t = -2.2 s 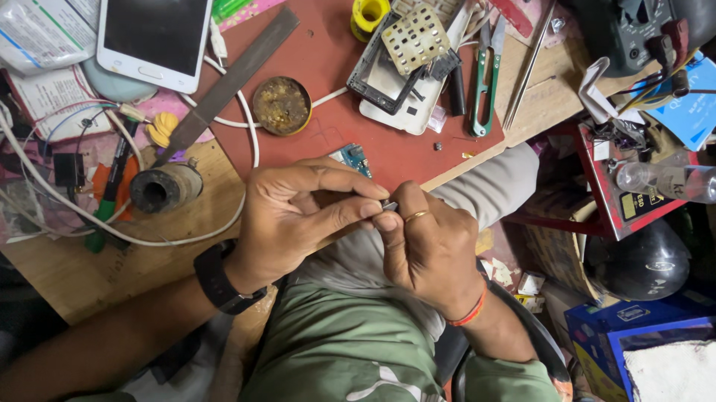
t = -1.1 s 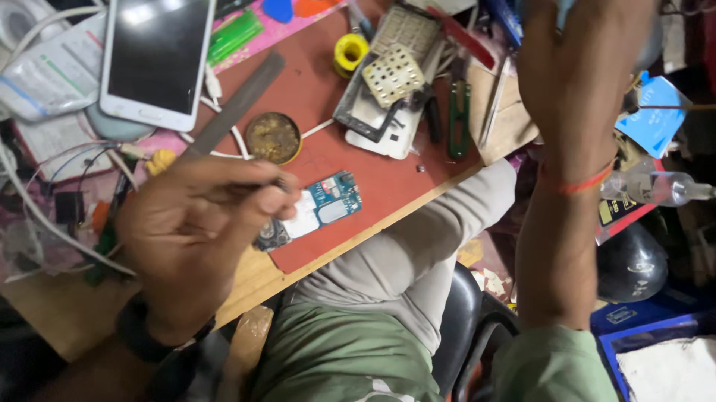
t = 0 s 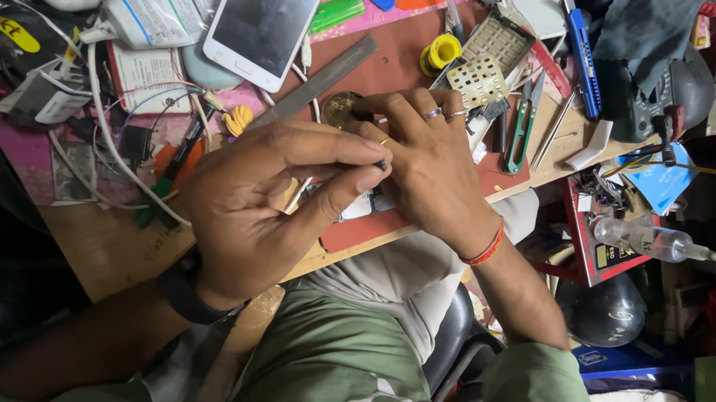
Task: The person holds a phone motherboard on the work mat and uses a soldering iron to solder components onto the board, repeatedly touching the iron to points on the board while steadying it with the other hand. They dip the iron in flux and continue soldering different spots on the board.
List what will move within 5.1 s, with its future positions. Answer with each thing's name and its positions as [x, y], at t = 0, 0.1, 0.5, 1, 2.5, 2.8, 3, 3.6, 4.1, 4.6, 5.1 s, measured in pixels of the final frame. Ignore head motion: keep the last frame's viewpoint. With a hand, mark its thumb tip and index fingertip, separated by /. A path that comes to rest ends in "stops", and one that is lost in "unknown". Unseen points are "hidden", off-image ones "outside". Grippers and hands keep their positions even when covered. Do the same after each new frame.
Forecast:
left hand: [364, 178]/[362, 146] [365, 179]/[364, 144] [375, 179]/[374, 159] [395, 185]/[396, 168] [315, 134]/[311, 121] [316, 135]/[311, 123] [319, 133]/[312, 123] [355, 198]/[374, 177] [357, 210]/[375, 185] [358, 193]/[362, 179] [359, 193]/[363, 180]
right hand: [367, 155]/[346, 117] [367, 156]/[350, 119] [397, 157]/[393, 119] [408, 230]/[407, 203] [352, 154]/[335, 121] [356, 156]/[337, 125] [352, 156]/[340, 120] [435, 227]/[461, 197] [382, 257]/[409, 210] [365, 251]/[393, 198] [380, 256]/[404, 212]

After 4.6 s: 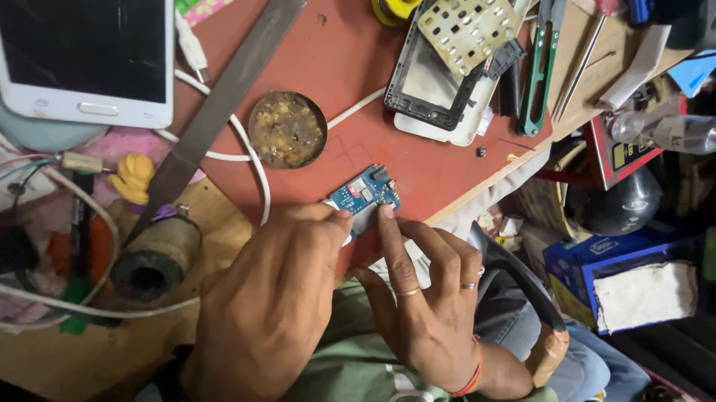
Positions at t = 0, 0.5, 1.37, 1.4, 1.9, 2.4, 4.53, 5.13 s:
small metal connector component: hidden hidden hidden hidden [313, 233] hidden [385, 194] [376, 174]
left hand: [336, 233]/[336, 219] [338, 233]/[338, 221] [256, 211]/[249, 191] [255, 211]/[249, 188] [301, 245]/[294, 226] [309, 256]/[309, 233] [368, 207]/[375, 183] [360, 192]/[363, 177]
right hand: [363, 268]/[384, 215] [382, 277]/[401, 230] [305, 185]/[294, 150] [298, 179]/[285, 141] [352, 245]/[398, 208] [370, 258]/[358, 243] unknown

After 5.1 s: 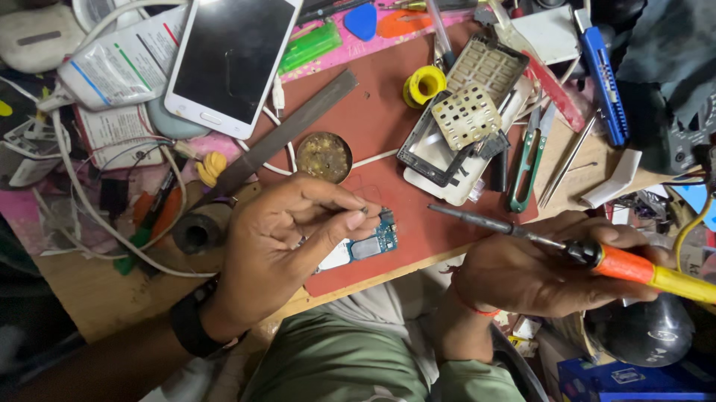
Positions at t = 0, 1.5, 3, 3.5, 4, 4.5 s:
orange and yellow soldering iron: [610, 260] [565, 273] [553, 277] stops
left hand: [349, 220]/[354, 209] [346, 215]/[361, 197] stops
right hand: [629, 291]/[664, 260] [617, 311]/[627, 260] [608, 319]/[632, 277] [604, 324]/[622, 282] [599, 324]/[600, 269] [605, 323]/[607, 271]

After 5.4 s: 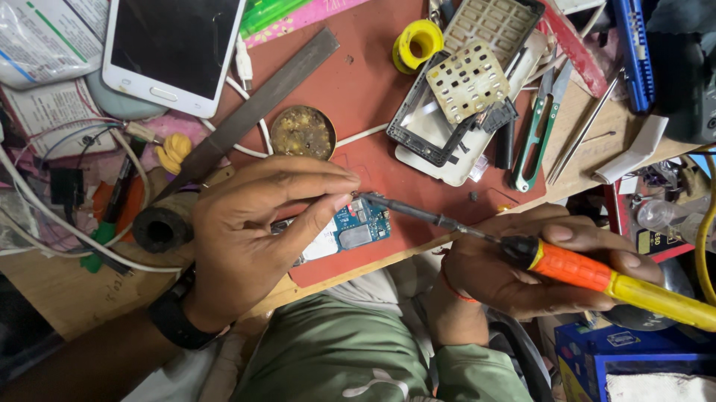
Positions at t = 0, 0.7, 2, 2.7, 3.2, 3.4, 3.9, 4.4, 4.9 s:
right hand: [615, 305]/[637, 255] [617, 305]/[637, 259] [621, 298]/[663, 256] [614, 307]/[651, 274] [615, 314]/[648, 273] [612, 311]/[643, 268] [613, 314]/[618, 267] [612, 314]/[644, 276] [603, 312]/[633, 270]

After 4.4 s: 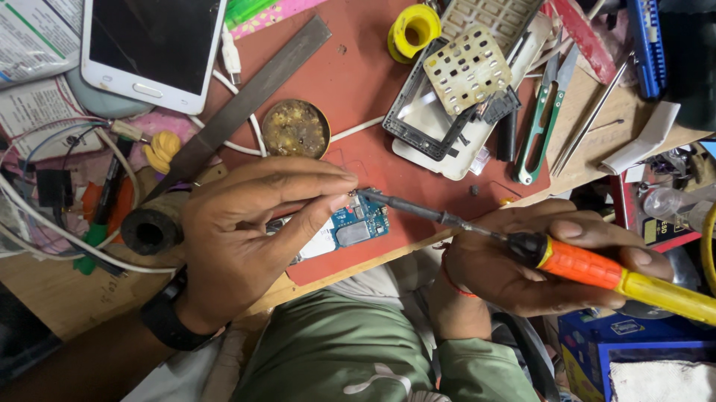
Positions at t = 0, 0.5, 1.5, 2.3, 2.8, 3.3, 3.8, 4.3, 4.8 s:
small metal connector component: [351, 193] [350, 191] [333, 178] hidden hidden hidden hidden hidden hidden
orange and yellow soldering iron: [564, 258] [567, 263] [665, 208] [671, 189] [670, 189] [584, 230] [578, 227] [546, 227] [496, 217]
yellow solder wire spool: [414, 32] [414, 32] [414, 32] [422, 39] [382, 58] [343, 81] [326, 73] [311, 86] [315, 82]
left hand: [329, 203]/[342, 179] [326, 197]/[342, 176] [316, 184]/[327, 160] [404, 49]/[417, 30] [353, 67]/[360, 61] [314, 93]/[321, 84] [341, 128]/[347, 114] [291, 117]/[295, 103] [288, 113]/[287, 105]
right hand: [620, 305]/[653, 265] [611, 303]/[641, 259] [663, 240]/outside [700, 226]/outside [695, 227]/outside [604, 252]/[666, 243] [602, 255]/[652, 244] [566, 252]/[635, 238] [504, 233]/[570, 243]

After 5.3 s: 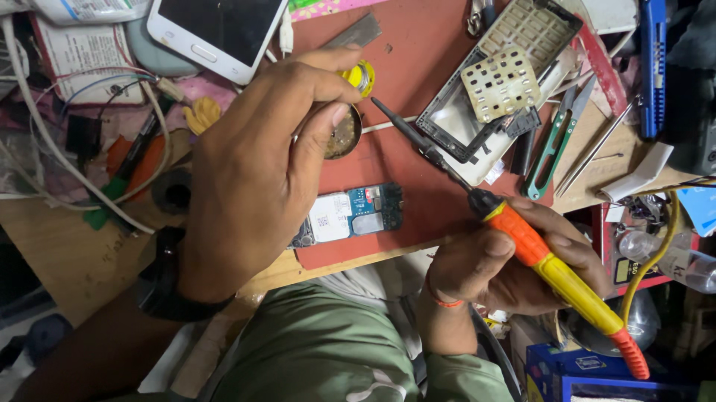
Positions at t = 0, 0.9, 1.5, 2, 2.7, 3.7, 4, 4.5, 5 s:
small metal connector component: hidden hidden [372, 158] [380, 164] [378, 165] [376, 165] [375, 164] [380, 166] [397, 188]
orange and yellow soldering iron: [503, 220] [559, 257] [535, 272] [528, 272] [526, 271] [538, 268] [541, 268] [568, 252] [610, 234]
left hand: [338, 101]/[340, 92] [359, 122]/[362, 109] [354, 166]/[363, 146] [355, 165]/[367, 151] [360, 166]/[369, 153] [355, 170]/[367, 151] [359, 174]/[364, 160] [363, 182]/[365, 164] [385, 196]/[387, 177]
right hand: [507, 231]/[568, 252] [572, 279]/[622, 276] [558, 296]/[609, 279] [546, 292]/[585, 279] [542, 294]/[584, 281] [553, 291]/[604, 271] [561, 291]/[611, 267] [611, 279]/[606, 245] [656, 251]/[607, 230]

